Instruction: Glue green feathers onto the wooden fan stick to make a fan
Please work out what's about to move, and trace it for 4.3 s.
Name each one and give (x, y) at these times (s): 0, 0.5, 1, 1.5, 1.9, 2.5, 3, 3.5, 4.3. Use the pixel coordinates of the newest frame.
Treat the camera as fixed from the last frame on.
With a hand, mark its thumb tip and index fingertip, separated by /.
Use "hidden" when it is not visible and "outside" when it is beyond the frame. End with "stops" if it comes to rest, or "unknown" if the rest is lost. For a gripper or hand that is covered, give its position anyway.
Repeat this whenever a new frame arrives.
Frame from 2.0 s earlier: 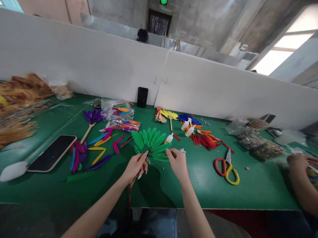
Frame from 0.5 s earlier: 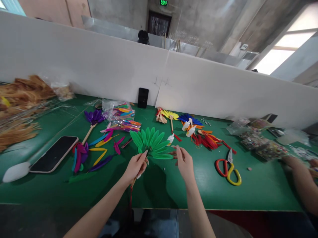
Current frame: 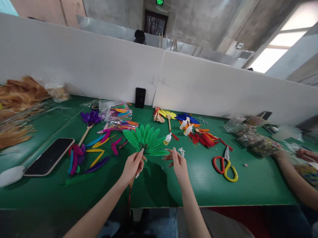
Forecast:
right hand: (174, 149)/(166, 151) (164, 143)/(161, 146) (166, 142)/(162, 147) (162, 143)/(160, 146) (162, 143)/(160, 147) (162, 142)/(160, 147) (163, 141)/(161, 145) (165, 141)/(163, 144) (163, 143)/(161, 148)

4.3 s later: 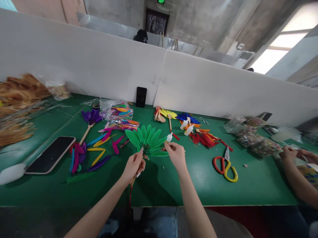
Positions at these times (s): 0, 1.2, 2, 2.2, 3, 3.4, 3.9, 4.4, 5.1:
green feather fan with wooden stick and red tassel: (145, 145) (145, 144) (143, 143) (142, 142) (144, 139) (143, 138) (148, 139) (158, 140) (156, 142)
single green feather: hidden hidden hidden hidden hidden hidden hidden (146, 165) (126, 165)
left hand: (144, 150)/(147, 158) (144, 150)/(146, 160) (143, 149)/(144, 160) (142, 149)/(143, 159) (143, 145)/(146, 160) (139, 143)/(148, 156) (141, 146)/(150, 151) (143, 161)/(145, 159) (122, 170)/(127, 166)
right hand: (165, 142)/(163, 147) (164, 143)/(163, 147) (174, 142)/(165, 144) (175, 143)/(165, 146) (147, 159)/(145, 151) (142, 165)/(142, 156) (145, 165)/(141, 172) (154, 165)/(150, 172) (153, 169)/(148, 176)

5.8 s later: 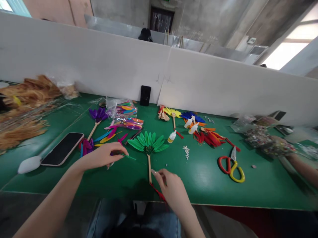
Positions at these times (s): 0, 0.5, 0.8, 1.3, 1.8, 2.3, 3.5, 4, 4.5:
single green feather: (129, 157) (148, 145) (149, 141) (153, 137) (153, 138) (154, 139) hidden hidden hidden
left hand: (124, 156)/(128, 157) (148, 144)/(150, 140) (152, 135)/(147, 141) (160, 136)/(151, 134) (160, 137)/(151, 135) (160, 138)/(154, 138) (163, 134)/(158, 135) (162, 131)/(159, 133) (148, 140)/(147, 146)
right hand: (154, 172)/(155, 180) (147, 154)/(145, 163) (148, 151)/(144, 157) (145, 164)/(150, 153) (144, 164)/(154, 147) (144, 163)/(150, 148) unknown

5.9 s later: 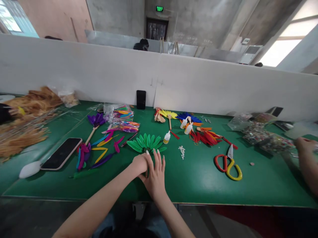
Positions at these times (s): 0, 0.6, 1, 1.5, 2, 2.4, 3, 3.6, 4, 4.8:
green feather fan with wooden stick and red tassel: (147, 147) (144, 149) (145, 148) (145, 145) (143, 145) (143, 145) (143, 144) (139, 143) stops
left hand: (152, 166)/(153, 163) (146, 164)/(144, 160) (146, 165)/(143, 161) (138, 155)/(136, 157) (144, 148)/(147, 151) (144, 149)/(141, 158) (141, 147)/(142, 155) (139, 146)/(141, 153) stops
right hand: (141, 170)/(147, 153) (153, 167)/(153, 159) (142, 155)/(144, 156) (142, 154)/(144, 155) (140, 156)/(141, 156) (139, 159)/(139, 154) (136, 161)/(137, 154) (141, 164)/(144, 153) (149, 162)/(150, 155) (154, 136)/(153, 137)

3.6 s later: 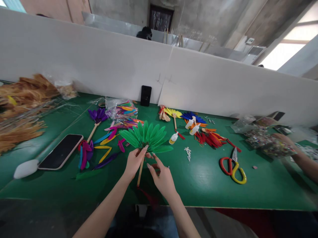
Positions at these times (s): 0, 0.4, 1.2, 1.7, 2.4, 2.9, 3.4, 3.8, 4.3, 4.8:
green feather fan with wooden stick and red tassel: (146, 143) (145, 143) (144, 142) (145, 142) (142, 141) (135, 142) (136, 143) (137, 145) (136, 145) (138, 146)
left hand: (148, 148)/(149, 154) (147, 148)/(149, 154) (148, 147)/(149, 155) (148, 147)/(148, 155) (144, 146)/(145, 153) (137, 146)/(140, 153) (138, 147)/(140, 153) (138, 149)/(140, 155) (139, 149)/(141, 156) (140, 149)/(142, 157)
right hand: (149, 167)/(152, 154) (158, 165)/(158, 157) (166, 139)/(163, 138) (167, 139)/(164, 141) (167, 136)/(163, 136) (170, 144)/(163, 150) (201, 185)/(196, 182) (167, 163)/(173, 169) (166, 162)/(168, 171) (160, 153)/(158, 160)

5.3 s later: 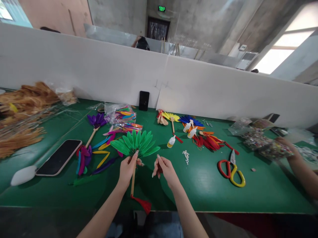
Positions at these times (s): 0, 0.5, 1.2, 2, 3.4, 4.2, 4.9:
green feather fan with wooden stick and red tassel: (136, 149) (137, 149) (137, 149) (135, 148) (136, 149) (143, 149) (147, 150)
left hand: (138, 154)/(139, 161) (139, 154)/(141, 162) (140, 153)/(141, 162) (137, 152)/(139, 160) (138, 152)/(139, 160) (145, 152)/(144, 162) (153, 154)/(145, 161)
right hand: (158, 155)/(155, 164) (155, 159)/(152, 165) (156, 164)/(153, 162) (154, 166)/(150, 165) (154, 164)/(152, 172) (159, 167)/(155, 174) (162, 175)/(160, 183)

